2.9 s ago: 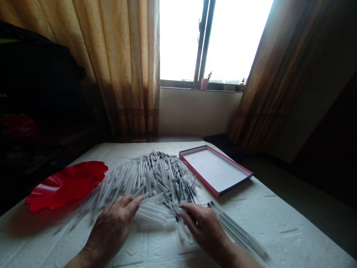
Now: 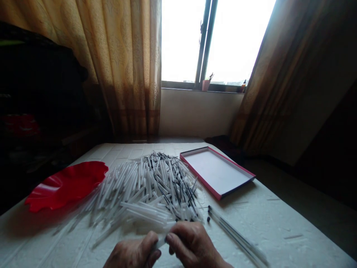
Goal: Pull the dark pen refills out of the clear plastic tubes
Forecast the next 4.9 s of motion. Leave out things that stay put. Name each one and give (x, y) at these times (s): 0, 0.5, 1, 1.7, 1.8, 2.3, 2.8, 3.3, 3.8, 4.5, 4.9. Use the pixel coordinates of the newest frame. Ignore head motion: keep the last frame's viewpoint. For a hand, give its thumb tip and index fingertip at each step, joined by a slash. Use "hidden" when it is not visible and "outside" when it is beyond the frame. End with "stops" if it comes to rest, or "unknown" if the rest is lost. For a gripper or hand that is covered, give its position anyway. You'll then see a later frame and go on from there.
clear plastic pen tube: (160, 242) (156, 236) (153, 232) (154, 225) (154, 225) (154, 224) (152, 225) (156, 229) (147, 222) (143, 225) (143, 234)
dark pen refill: hidden hidden hidden hidden hidden hidden (153, 224) (158, 226) (189, 188) hidden hidden
small black pen end cap: hidden (168, 233) (172, 224) (175, 218) (175, 217) (175, 216) hidden hidden hidden hidden hidden
right hand: (166, 234)/(169, 255) (170, 233)/(166, 234) (174, 226)/(169, 227) (175, 219)/(171, 219) (174, 219)/(171, 219) (175, 216)/(171, 216) (180, 206)/(178, 196) (174, 217)/(173, 220) (207, 182)/(206, 186) (177, 215)/(175, 224) (166, 244)/(172, 264)

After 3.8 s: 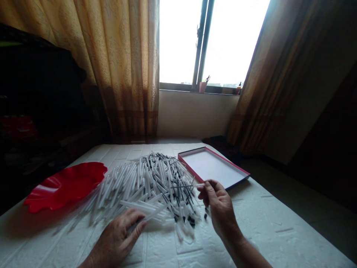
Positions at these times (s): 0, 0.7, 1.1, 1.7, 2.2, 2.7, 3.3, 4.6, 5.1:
clear plastic pen tube: (146, 219) (143, 222) (143, 230) (158, 223) (152, 238) (148, 233) (146, 233) hidden hidden
clear plastic pen tube: (230, 234) (230, 234) (230, 234) (230, 234) (230, 234) (230, 234) (232, 234) (142, 236) (155, 236)
small black pen end cap: hidden hidden hidden hidden hidden hidden hidden (138, 209) (166, 233)
left hand: (144, 221)/(146, 225) (146, 224)/(148, 223) (152, 232)/(152, 232) (141, 222)/(149, 210) (141, 242)/(129, 258) (134, 233)/(130, 242) (131, 235)/(140, 236) unknown
right hand: (203, 181)/(203, 184) (175, 212)/(174, 221) (164, 240)/(171, 259) (169, 232)/(177, 250) (164, 245)/(171, 246) (169, 240)/(172, 241) (213, 203)/(214, 209) (151, 252)/(151, 252) (171, 238)/(166, 237)

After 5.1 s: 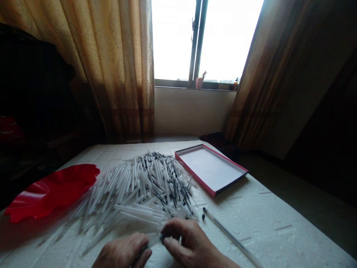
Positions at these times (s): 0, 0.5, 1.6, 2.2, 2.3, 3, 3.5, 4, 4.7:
clear plastic pen tube: (150, 242) (149, 245) (147, 237) (149, 235) (148, 235) (150, 231) (149, 230) (151, 233) (146, 227)
dark pen refill: hidden hidden hidden hidden hidden hidden (147, 231) (150, 234) (161, 218)
small black pen end cap: (162, 237) (163, 238) (167, 229) (169, 225) (169, 224) (169, 224) (179, 229) hidden hidden
right hand: (167, 243)/(162, 242) (163, 238)/(163, 245) (166, 230)/(165, 232) (168, 224)/(167, 229) (168, 222)/(168, 230) (168, 223)/(167, 226) (184, 235)/(180, 236) (173, 230)/(170, 230) (180, 205)/(183, 210)

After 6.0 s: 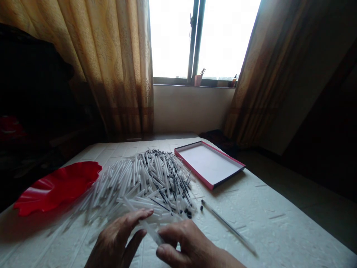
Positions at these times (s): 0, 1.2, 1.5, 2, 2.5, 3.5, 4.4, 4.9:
clear plastic pen tube: (146, 226) (157, 236) (150, 255) (151, 241) (140, 225) (140, 226) hidden hidden
clear plastic pen tube: (228, 226) (228, 226) (228, 226) (228, 226) (228, 226) hidden (192, 229) (155, 222)
small black pen end cap: (203, 202) (203, 202) (203, 202) (203, 202) (203, 202) hidden (187, 191) (175, 203)
left hand: (144, 233)/(149, 214) (149, 242)/(143, 251) (143, 258)/outside (147, 246)/(135, 260) (137, 226)/(130, 236) (131, 233)/(136, 230) (145, 242)/(147, 231) unknown
right hand: (162, 251)/(164, 262) (163, 247)/(173, 248) outside/(167, 253) (157, 248)/(169, 253) (164, 220)/(175, 240) (202, 190)/(199, 194) (194, 222)/(182, 185) (174, 199)/(174, 203)

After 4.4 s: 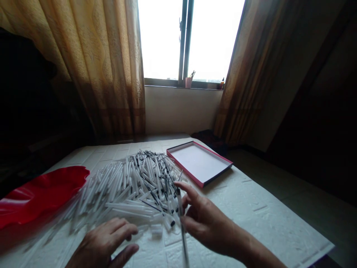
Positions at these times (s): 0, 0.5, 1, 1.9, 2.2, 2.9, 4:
clear plastic pen tube: (182, 227) (145, 224) (146, 220) (144, 221) (140, 222) stops
small black pen end cap: (178, 191) (166, 203) (166, 207) (162, 208) (164, 208) (164, 207) (172, 198)
right hand: (184, 221)/(173, 185) (165, 199)/(166, 204) (166, 204)/(165, 206) (166, 210)/(161, 210) (166, 210)/(162, 209) (166, 209)/(162, 208) (175, 202)/(170, 200)

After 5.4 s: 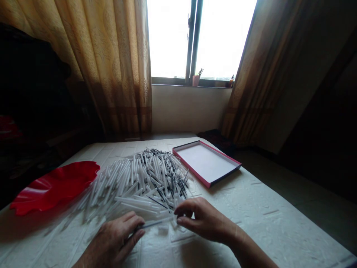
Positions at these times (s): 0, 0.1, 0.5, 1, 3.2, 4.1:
clear plastic pen tube: (151, 223) (151, 224) (143, 210) (135, 214) (151, 221) (152, 220)
dark pen refill: (151, 223) (151, 224) (184, 186) (175, 195) hidden hidden
shallow red box lid with white interior: (206, 162) (206, 162) (206, 162) (206, 162) (208, 163) (232, 184)
left hand: (142, 230)/(144, 231) (142, 231)/(145, 232) (134, 218)/(137, 215) (139, 216)/(142, 215) (135, 225)/(141, 218) (135, 222)/(144, 217)
right hand: (180, 221)/(174, 221) (179, 222)/(173, 223) (200, 179)/(198, 183) (184, 198)/(179, 194) (212, 180)/(214, 186) (229, 210)/(230, 212)

